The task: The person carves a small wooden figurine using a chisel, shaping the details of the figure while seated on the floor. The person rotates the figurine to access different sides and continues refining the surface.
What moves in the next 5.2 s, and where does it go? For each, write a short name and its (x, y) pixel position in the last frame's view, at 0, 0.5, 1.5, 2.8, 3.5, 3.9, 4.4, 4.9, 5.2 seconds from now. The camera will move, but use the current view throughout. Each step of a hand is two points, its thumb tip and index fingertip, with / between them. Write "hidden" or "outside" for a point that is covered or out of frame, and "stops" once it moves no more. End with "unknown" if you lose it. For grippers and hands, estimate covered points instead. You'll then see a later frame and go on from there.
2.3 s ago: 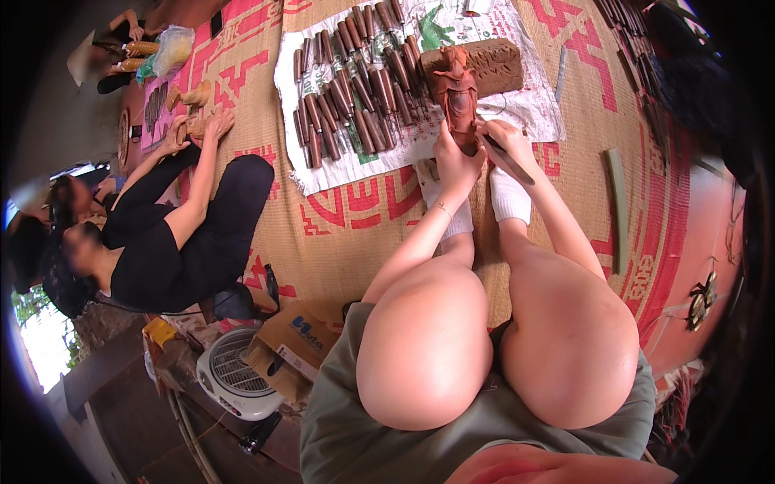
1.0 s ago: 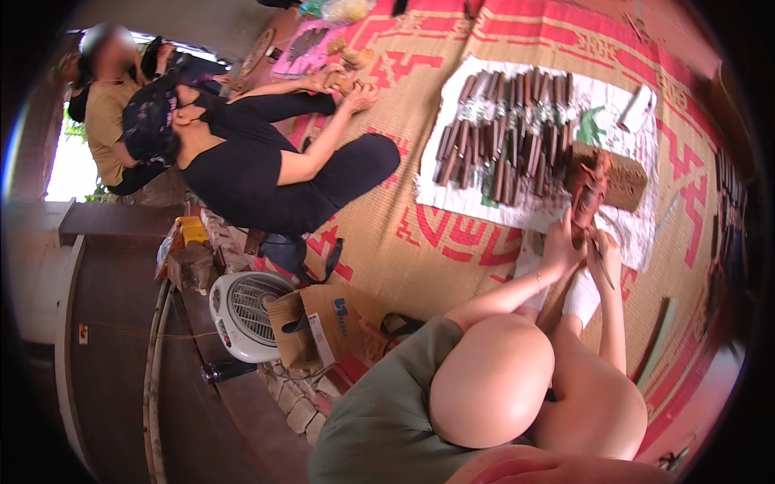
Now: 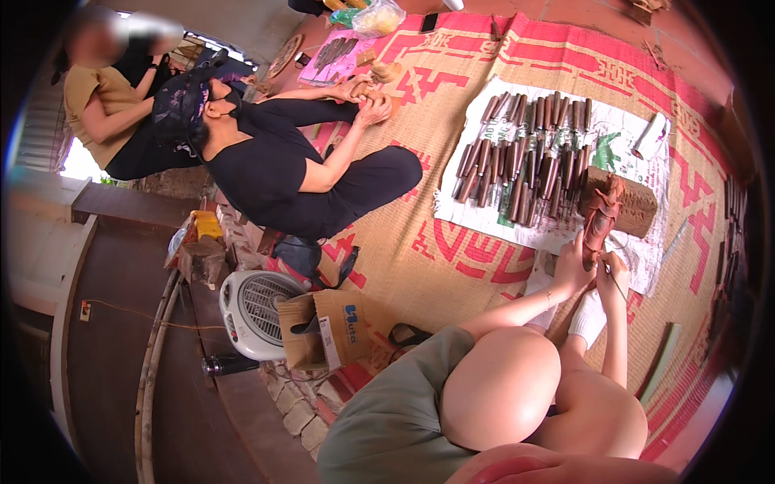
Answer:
long flat metal carving chisel: (614, 283) (608, 284) (619, 281) (623, 279) (630, 279) (624, 280) (619, 292) (605, 286) (609, 277)

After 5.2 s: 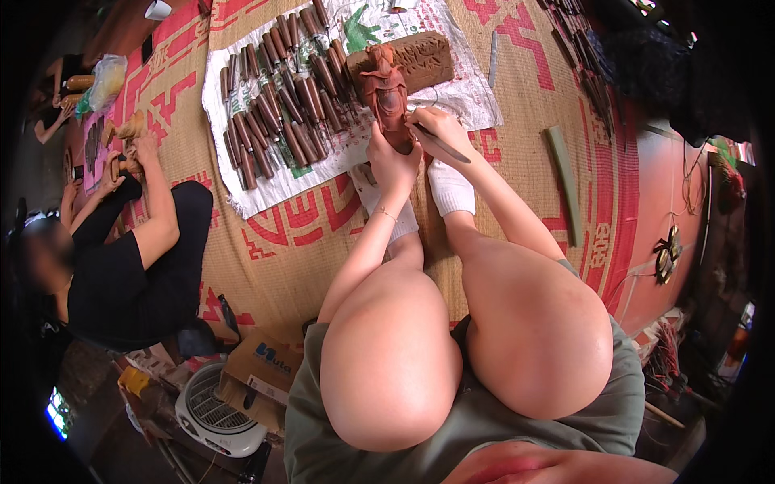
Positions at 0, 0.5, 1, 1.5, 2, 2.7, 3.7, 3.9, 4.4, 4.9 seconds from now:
reddish-brown wooden figurine: (389, 99) (388, 99) (386, 100) (376, 106) stops
long flat metal carving chisel: (437, 142) (447, 136) (442, 121) (439, 141) (434, 143) (432, 152) (430, 159) (438, 155) (424, 152) (427, 158)
left hand: (416, 143)/(375, 121) (417, 143)/(375, 121) (416, 144)/(374, 121) (394, 150)/(364, 122) (392, 151)/(366, 122) (401, 154)/(355, 127) stops
right hand: (412, 130)/(413, 123) (418, 132)/(423, 127) (416, 119)/(420, 116) (399, 125)/(400, 121) (394, 130)/(394, 124) (391, 139)/(392, 132) (396, 143)/(395, 137) (396, 136)/(390, 123) (396, 138)/(388, 118) (389, 141)/(390, 135)

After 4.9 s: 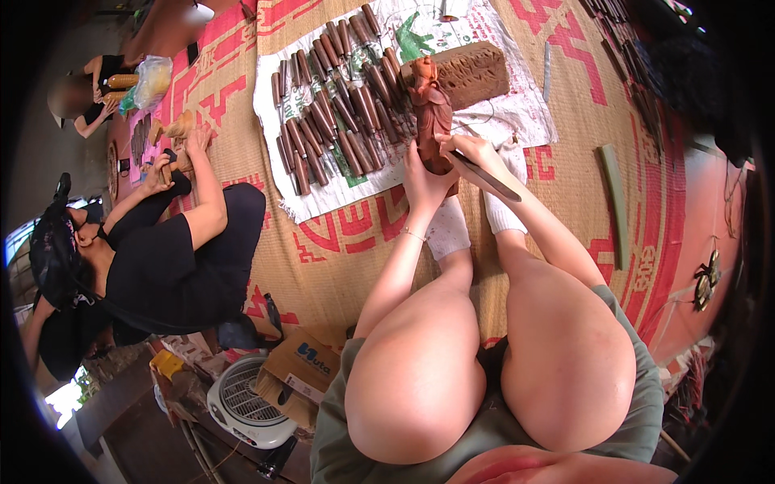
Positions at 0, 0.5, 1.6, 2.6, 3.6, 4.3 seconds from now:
long flat metal carving chisel: (483, 174) (484, 173) (481, 152) (490, 170) (487, 177) (486, 161)
right hand: (446, 156)/(448, 149) (448, 151)/(450, 146) (443, 133)/(447, 129) (450, 150)/(454, 145) (451, 156)/(452, 150) (450, 142)/(450, 137)

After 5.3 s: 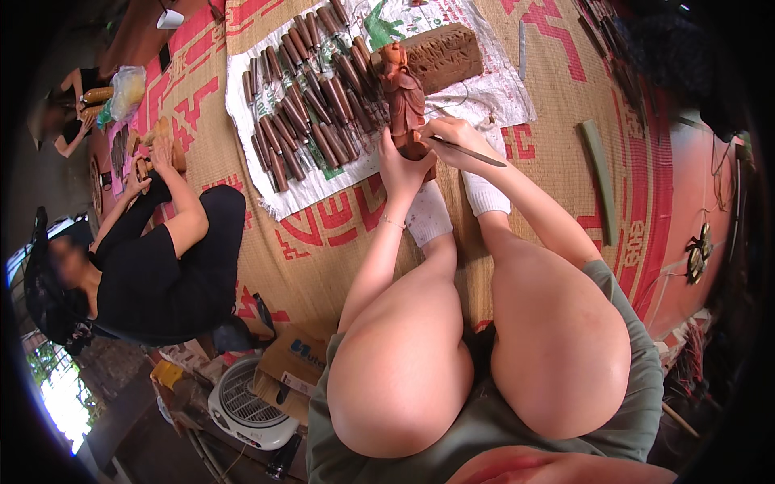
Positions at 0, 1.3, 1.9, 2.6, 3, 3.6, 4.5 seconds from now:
reddish-brown wooden figurine: (403, 102) (405, 101) (407, 102) (419, 99) stops
long flat metal carving chisel: (465, 150) (463, 143) (475, 162) (475, 148) (478, 160) (489, 163) (484, 134)
left hand: (434, 150)/(387, 125) (436, 152)/(385, 126) (441, 149)/(389, 126) (451, 147)/(406, 122) (454, 145)/(410, 123) stops
right hand: (423, 137)/(425, 132) (421, 132)/(423, 127) (435, 145)/(435, 139) (451, 127)/(443, 116) (457, 138)/(450, 125) (465, 142)/(456, 131) (484, 138)/(479, 130)

